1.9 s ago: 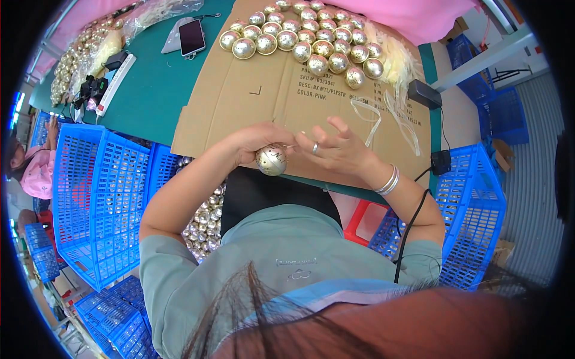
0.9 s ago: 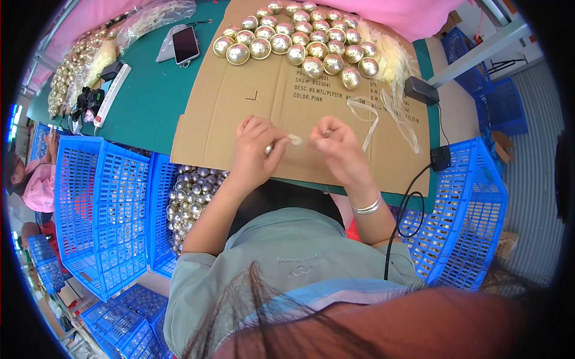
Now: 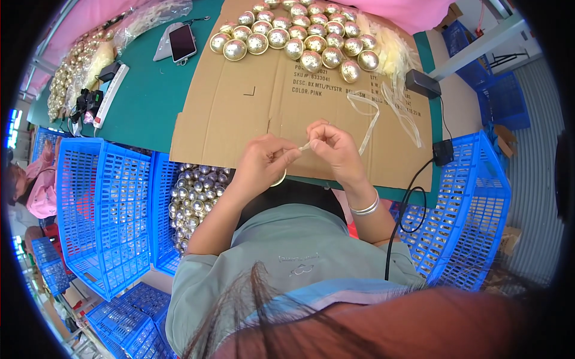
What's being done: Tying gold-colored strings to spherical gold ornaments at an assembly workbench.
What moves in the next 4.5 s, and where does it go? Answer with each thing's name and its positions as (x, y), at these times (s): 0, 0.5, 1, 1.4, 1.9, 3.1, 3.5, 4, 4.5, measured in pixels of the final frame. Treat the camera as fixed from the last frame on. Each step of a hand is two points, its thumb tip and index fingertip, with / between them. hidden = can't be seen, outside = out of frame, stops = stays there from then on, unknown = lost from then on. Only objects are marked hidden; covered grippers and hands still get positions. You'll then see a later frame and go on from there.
gold ball ornament: (234, 50) (234, 50) (234, 50) (232, 51) (256, 117) (220, 156) (224, 165) (234, 162) (240, 165)
sheer gold ribbon: (304, 147) (288, 155) hidden hidden hidden hidden hidden hidden hidden
sheer gold ribbon: (359, 106) (359, 106) (353, 97) (339, 99) (323, 96) (238, 145) (234, 141) (240, 143) (247, 145)
left hand: (296, 154)/(293, 150) (290, 155)/(289, 161) (201, 193)/(199, 187) (240, 64)/(228, 42) (258, 98)/(267, 100) (239, 143)/(237, 137) (235, 144)/(239, 143) (240, 162)/(240, 138) (251, 165)/(247, 143)
right hand: (312, 144)/(312, 146) (296, 166)/(293, 148) (350, 106)/(353, 106) (339, 108)/(341, 112) (327, 105)/(324, 104) (249, 146)/(249, 144) (246, 148)/(242, 144) (251, 152)/(252, 150) (258, 157)/(256, 153)

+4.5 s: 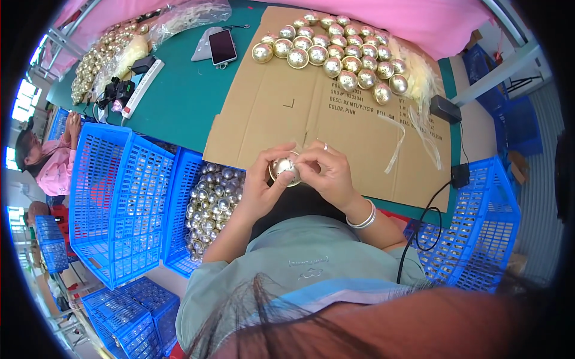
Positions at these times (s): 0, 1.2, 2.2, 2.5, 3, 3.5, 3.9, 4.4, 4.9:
gold ball ornament: (286, 170) (319, 155) (330, 163) (326, 161) (314, 153) (313, 165) (310, 171) (312, 172) (317, 179)
sheer gold ribbon: (298, 151) (326, 140) (333, 145) (339, 147) (326, 131) (326, 140) (326, 148) (325, 148) (329, 153)
left hand: (293, 172)/(290, 150) (313, 140)/(313, 138) (321, 153)/(323, 137) (332, 150)/(331, 137) (320, 140)/(318, 137) (316, 142)/(320, 143) (321, 148)/(322, 148) (317, 150)/(318, 149) (318, 153)/(323, 154)
right hand: (299, 165)/(298, 161) (328, 145)/(324, 146) (332, 153)/(331, 146) (345, 146)/(347, 142) (332, 154)/(329, 144) (328, 150)/(333, 143) (326, 150)/(330, 148) (331, 154)/(334, 150) (328, 155)/(330, 154)

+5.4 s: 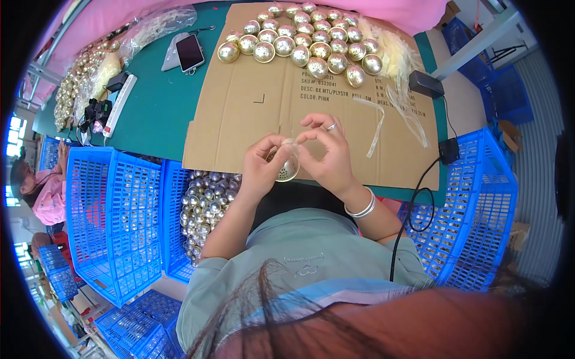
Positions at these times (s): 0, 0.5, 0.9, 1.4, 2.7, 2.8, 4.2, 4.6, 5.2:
gold ball ornament: (286, 168) (287, 177) (289, 172) (290, 176) (275, 182) (276, 182) (297, 170) (300, 170) (293, 171)
sheer gold ribbon: (290, 144) (311, 145) (309, 146) (308, 153) (304, 152) (304, 153) (311, 149) stops
left hand: (287, 146)/(290, 144) (300, 152)/(303, 152) (299, 147)/(302, 154) (298, 154)/(300, 159) (290, 158)/(290, 159) (292, 160)/(291, 160) (301, 153)/(302, 154) (301, 153)/(301, 157) (297, 152)/(297, 154)
right hand: (302, 148)/(304, 144) (320, 140)/(320, 138) (320, 145)/(318, 141) (310, 155)/(310, 150) (316, 150)/(311, 158) (314, 150)/(313, 159) (323, 140)/(323, 155) (325, 143)/(326, 157) (314, 154)/(313, 147)

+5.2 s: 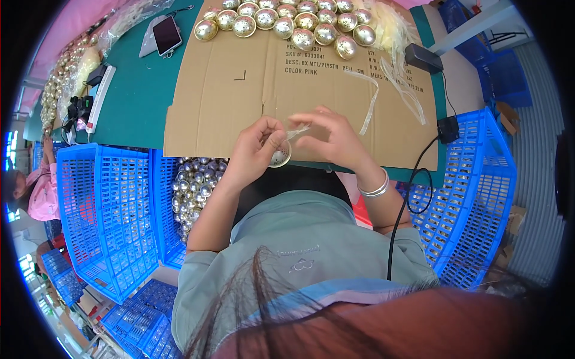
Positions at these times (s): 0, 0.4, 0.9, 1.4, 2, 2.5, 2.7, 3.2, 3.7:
gold ball ornament: (279, 153) (275, 154) (257, 172) (270, 156) (271, 158) hidden hidden hidden hidden
sheer gold ribbon: (296, 132) (290, 136) (288, 144) (294, 131) (292, 137) hidden hidden hidden hidden
sheer gold ribbon: hidden hidden hidden hidden hidden (370, 112) (367, 110) (342, 88) (431, 99)
sheer gold ribbon: (376, 91) (376, 91) (376, 91) (376, 91) (376, 91) (370, 111) (368, 109) (345, 87) (347, 84)
left hand: (282, 132)/(283, 134) (284, 140)/(282, 138) (279, 151)/(275, 150) (284, 138)/(282, 139) (275, 142)/(271, 141) (195, 212)/(194, 209) (218, 178)/(217, 164) (333, 87)/(330, 86) (297, 71)/(292, 66)
right hand: (301, 134)/(300, 126) (300, 135)/(302, 132) (302, 140)/(304, 139) (310, 129)/(310, 127) (312, 134)/(313, 135) (359, 78)/(362, 74) (352, 75)/(353, 76) (350, 87)/(352, 86) (479, 109)/(477, 106)

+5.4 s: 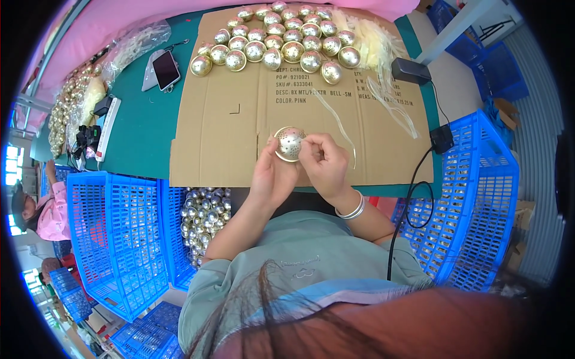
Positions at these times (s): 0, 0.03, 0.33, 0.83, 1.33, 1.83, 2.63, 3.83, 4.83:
gold ball ornament: (289, 144) (289, 144) (287, 149) (259, 142) (291, 144) (280, 149) (257, 152) hidden (274, 177)
sheer gold ribbon: (303, 139) (303, 139) (297, 144) (298, 136) (290, 135) (290, 133) (289, 139) (281, 145) (279, 156)
sheer gold ribbon: (340, 123) (340, 123) (340, 123) (340, 123) (334, 127) (329, 130) (340, 126) stops
left hand: (274, 139)/(289, 128) (274, 140)/(288, 128) (285, 148)/(287, 133) (260, 136)/(262, 135) (287, 133)/(290, 127) (279, 136)/(280, 138) (270, 141)/(269, 140) (277, 147)/(274, 143) (281, 161)/(280, 159)
right hand: (303, 143)/(305, 142) (303, 142)/(306, 142) (301, 146)/(301, 144) (326, 137)/(326, 132) (294, 131)/(290, 133) (344, 105)/(340, 103) (305, 134)/(305, 131) (287, 147)/(288, 142) (283, 155)/(284, 153)

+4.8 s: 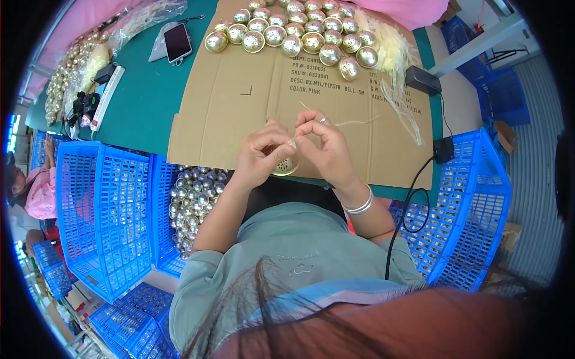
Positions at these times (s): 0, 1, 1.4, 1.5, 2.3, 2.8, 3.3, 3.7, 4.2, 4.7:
gold ball ornament: (285, 163) (286, 168) (282, 172) (283, 172) (241, 197) hidden hidden hidden hidden hidden
gold ball ornament: (291, 46) (291, 46) (291, 46) (291, 46) (291, 46) (291, 46) (294, 92) (277, 143) (280, 145) (279, 159)
sheer gold ribbon: (292, 143) (299, 144) (302, 144) (304, 147) (257, 176) hidden hidden hidden hidden hidden
sheer gold ribbon: (350, 122) (350, 122) (350, 122) (350, 122) (350, 122) (316, 107) (334, 111) (331, 120) (299, 139) (307, 143)
left hand: (293, 148)/(292, 146) (298, 149)/(299, 153) (293, 148)/(293, 146) (293, 149)/(293, 149) (244, 181)/(237, 179) (272, 90)/(266, 65) (298, 88)/(299, 81) (291, 137)/(291, 135) (287, 152)/(284, 126) (280, 157)/(283, 136)
right hand: (297, 142)/(298, 140) (307, 148)/(309, 145) (314, 144)/(316, 142) (316, 145)/(317, 142) (310, 148)/(314, 145) (315, 108)/(317, 107) (336, 115)/(333, 116) (299, 142)/(302, 136) (302, 143)/(302, 141) (294, 152)/(294, 149)

